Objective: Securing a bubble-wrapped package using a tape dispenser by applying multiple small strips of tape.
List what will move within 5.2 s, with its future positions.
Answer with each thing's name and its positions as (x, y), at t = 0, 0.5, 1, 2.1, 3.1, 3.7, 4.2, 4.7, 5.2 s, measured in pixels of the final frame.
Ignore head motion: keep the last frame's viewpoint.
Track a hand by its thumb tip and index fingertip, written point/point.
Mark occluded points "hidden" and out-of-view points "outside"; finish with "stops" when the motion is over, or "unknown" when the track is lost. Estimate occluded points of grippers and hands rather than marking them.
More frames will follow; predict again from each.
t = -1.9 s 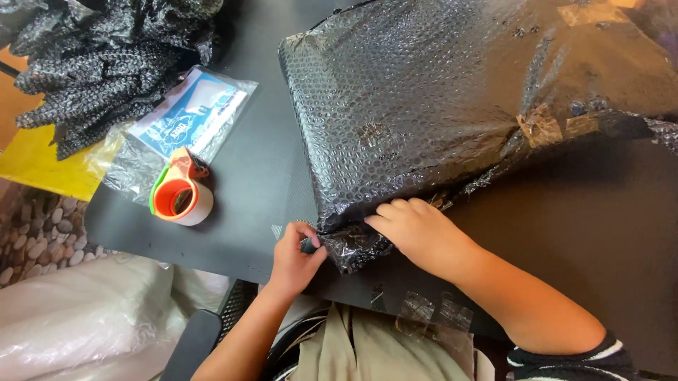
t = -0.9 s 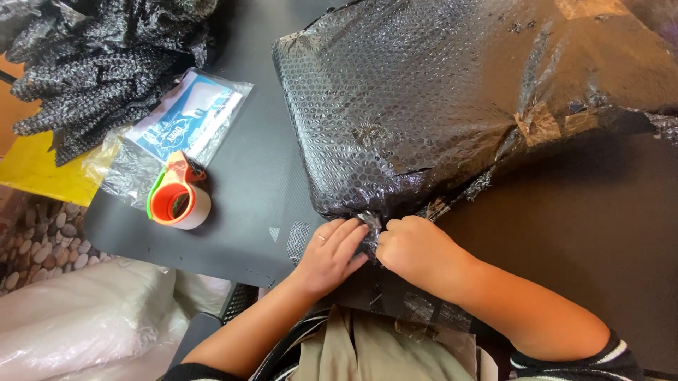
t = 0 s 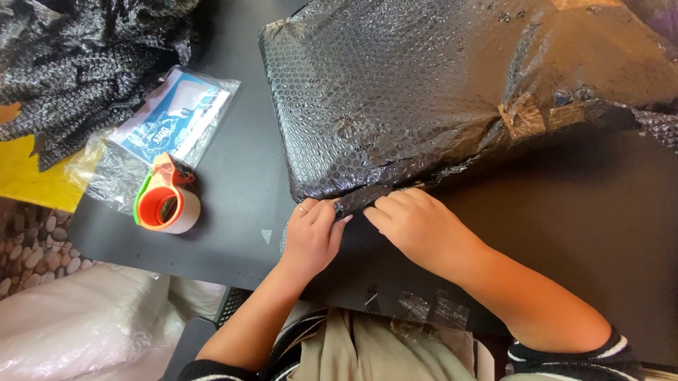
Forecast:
black bubble-wrapped package: (450, 85) (443, 72) (434, 68) (422, 77) (409, 103) (401, 104) (410, 100) (395, 69) (395, 58)
clear tape strip: (451, 314) (451, 314) (451, 314) (451, 314) (448, 317) (456, 296) (479, 193) (306, 165) (311, 163)
left hand: (349, 216)/(342, 212) (313, 187)/(311, 185) (304, 162)/(297, 167) (299, 166)/(303, 162) stops
right hand: (380, 224)/(378, 217) (364, 216)/(344, 193) (382, 173)/(377, 165) (511, 238)/(517, 232) (468, 337)/(469, 338) (487, 303)/(481, 299) (503, 212)/(510, 216) (322, 172)/(314, 171) (323, 178)/(319, 164)

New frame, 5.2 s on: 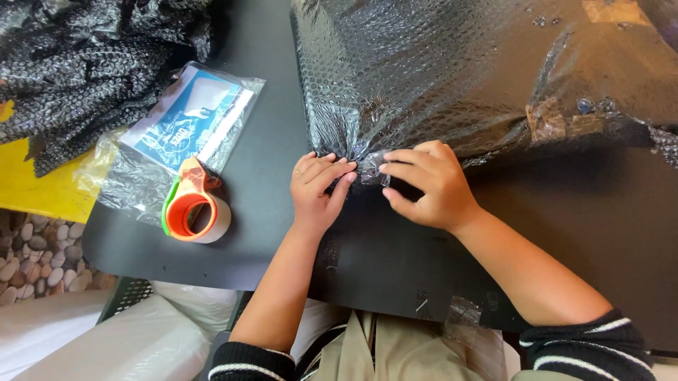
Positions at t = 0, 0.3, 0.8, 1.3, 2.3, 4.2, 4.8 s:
black bubble-wrapped package: (471, 64) (481, 60) (484, 58) (485, 60) (489, 60) (439, 83) (450, 70)
left hand: (354, 172)/(354, 166) (356, 172)/(355, 167) (355, 173)/(354, 169) (356, 175)/(356, 169) (370, 179)/(364, 159) (303, 141)/(280, 80) (515, 199)/(528, 199)
right hand: (388, 185)/(383, 170) (390, 168)/(390, 171) (382, 168)/(375, 162) (380, 171)/(371, 155) (382, 177)/(380, 151) outside (578, 239)/(594, 227)

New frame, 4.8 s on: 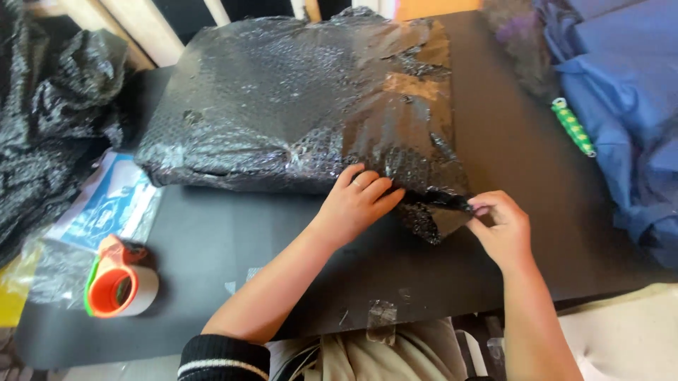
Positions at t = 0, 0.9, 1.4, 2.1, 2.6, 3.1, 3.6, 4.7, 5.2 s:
black bubble-wrapped package: (309, 106) (305, 105) (306, 106) (305, 106) (303, 105) (300, 107) (302, 120) (301, 110) (299, 104)
clear tape strip: (381, 321) (381, 321) (381, 321) (381, 321) (381, 321) (381, 321) (381, 321) (390, 281) (472, 217)
left hand: (392, 195)/(397, 193) (404, 225)/(393, 229) (410, 222)/(393, 215) (397, 202)/(398, 193) (396, 203)/(403, 185) stops
right hand: (465, 215)/(469, 202) (405, 203)/(407, 203) (415, 210)/(409, 207) (408, 205)/(426, 196) (426, 180)/(443, 184) (445, 196)/(457, 194) (416, 296)/(411, 283) (416, 271)/(411, 270) (486, 244)/(487, 236)

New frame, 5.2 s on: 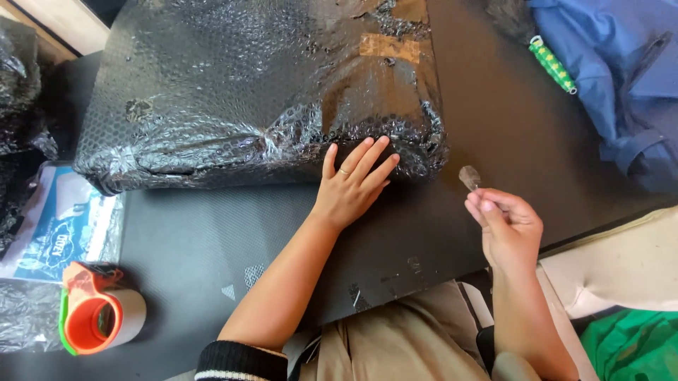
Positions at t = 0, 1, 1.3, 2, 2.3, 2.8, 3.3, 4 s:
black bubble-wrapped package: (267, 80) (269, 83) (270, 81) (269, 81) (270, 79) (270, 80) (277, 81) (294, 102)
clear tape strip: (469, 178) (412, 127) (412, 130) hidden hidden hidden hidden hidden
left hand: (389, 176)/(398, 156) (387, 174)/(402, 152) (386, 176)/(398, 147) (384, 178)/(398, 149) (391, 184)/(398, 154) (166, 125)/(117, 110) (129, 153)/(99, 147) (117, 205)/(110, 202)
right hand: (487, 202)/(488, 195) (415, 169)/(414, 155) (393, 185)/(405, 142) (388, 187)/(409, 122) (458, 147)/(497, 96) (394, 188)/(401, 139) (396, 189)/(396, 149) (461, 131)/(463, 121)

